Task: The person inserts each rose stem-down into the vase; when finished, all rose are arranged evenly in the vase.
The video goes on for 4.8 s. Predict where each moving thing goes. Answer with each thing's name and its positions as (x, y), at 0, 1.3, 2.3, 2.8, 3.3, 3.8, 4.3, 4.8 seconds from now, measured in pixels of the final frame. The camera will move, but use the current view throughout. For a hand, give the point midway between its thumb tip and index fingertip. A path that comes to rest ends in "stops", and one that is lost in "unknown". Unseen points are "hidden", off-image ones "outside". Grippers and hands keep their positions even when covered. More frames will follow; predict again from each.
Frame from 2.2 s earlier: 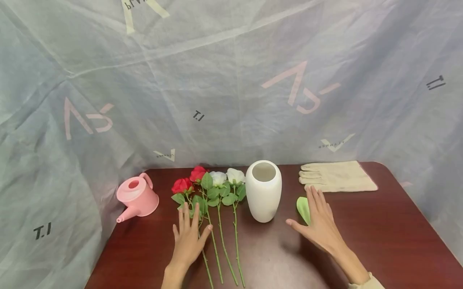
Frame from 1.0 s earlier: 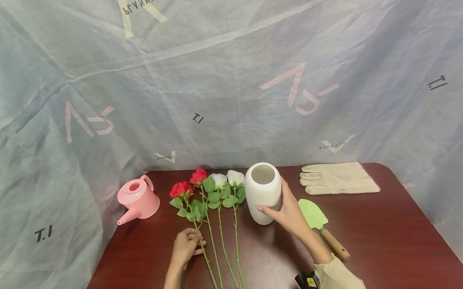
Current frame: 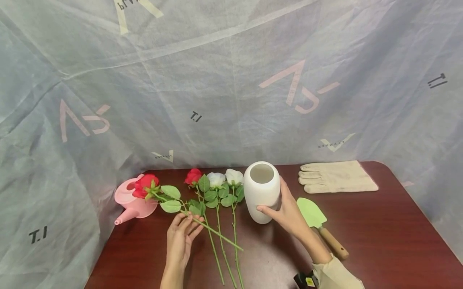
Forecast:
red rose: (178, 206) (151, 210) (156, 193) (164, 174) (178, 167) (190, 159) (198, 153) (215, 148)
left hand: (194, 215) (175, 206) (181, 188) (196, 172) (210, 167) (223, 163) (233, 162) (247, 163)

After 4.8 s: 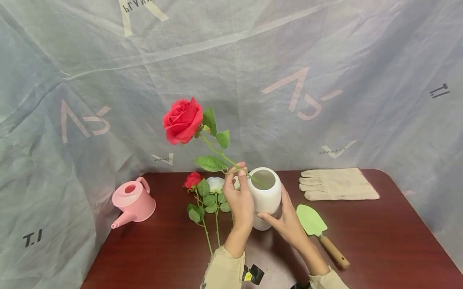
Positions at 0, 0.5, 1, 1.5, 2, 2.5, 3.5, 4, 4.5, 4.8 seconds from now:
red rose: (217, 153) (234, 151) (235, 151) (258, 146) (279, 161) (278, 176) stops
red rose: (200, 209) (200, 209) (200, 209) (200, 209) (200, 209) (200, 209) (200, 209) (200, 209) (197, 216) (196, 220)
left hand: (249, 168) (254, 173) (253, 168) (258, 168) (269, 174) (251, 164) (201, 234) (211, 235) stops

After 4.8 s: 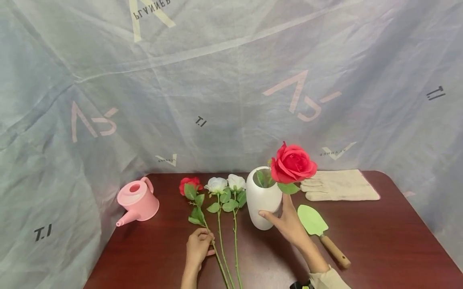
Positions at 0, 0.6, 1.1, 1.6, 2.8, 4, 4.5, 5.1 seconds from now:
red rose: (201, 213) (196, 212) (198, 206) (199, 193) (191, 147) hidden (291, 171) (312, 148)
left hand: (214, 233) (210, 230) (214, 222) (212, 199) (223, 155) unknown

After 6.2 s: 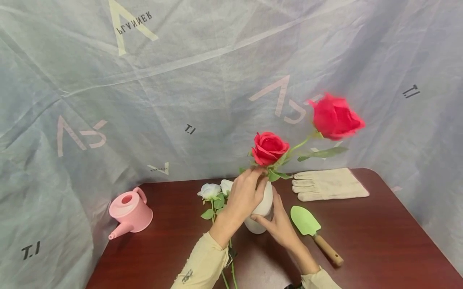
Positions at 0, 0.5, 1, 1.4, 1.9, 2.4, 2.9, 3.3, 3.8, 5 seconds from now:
red rose: (295, 148) (298, 151) (289, 157) (275, 167) stops
white rose: (213, 213) (213, 213) (213, 213) (213, 213) (213, 213) (213, 213) (213, 213) (202, 217) (196, 217) (164, 209)
left hand: (271, 176) (274, 176) (267, 178) (245, 184) (206, 232) (215, 241) (220, 236) (218, 236) (215, 235) (196, 214)

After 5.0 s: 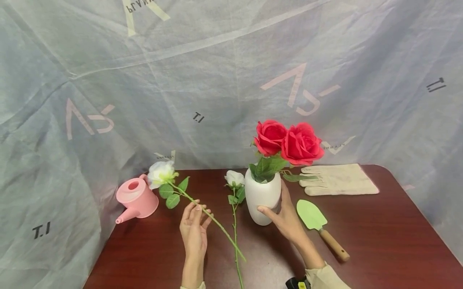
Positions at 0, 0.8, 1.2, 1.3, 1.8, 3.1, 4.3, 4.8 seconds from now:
white rose: (190, 198) (182, 160) (181, 149) (179, 148) (191, 147) (218, 153) (236, 159) (237, 154)
left hand: (203, 204) (203, 166) (205, 155) (205, 153) (221, 156) (244, 167) (252, 169) (230, 193)

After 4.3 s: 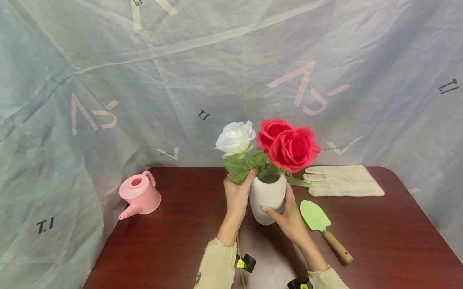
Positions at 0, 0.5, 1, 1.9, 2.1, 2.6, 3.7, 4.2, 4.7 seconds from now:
white rose: (238, 208) (238, 208) (238, 208) (235, 207) (226, 213) (218, 215) (211, 214) (195, 211) (185, 183)
left hand: (257, 169) (234, 193) (233, 222) (239, 228) (235, 229) (232, 230) (221, 220) (203, 212) (200, 180)

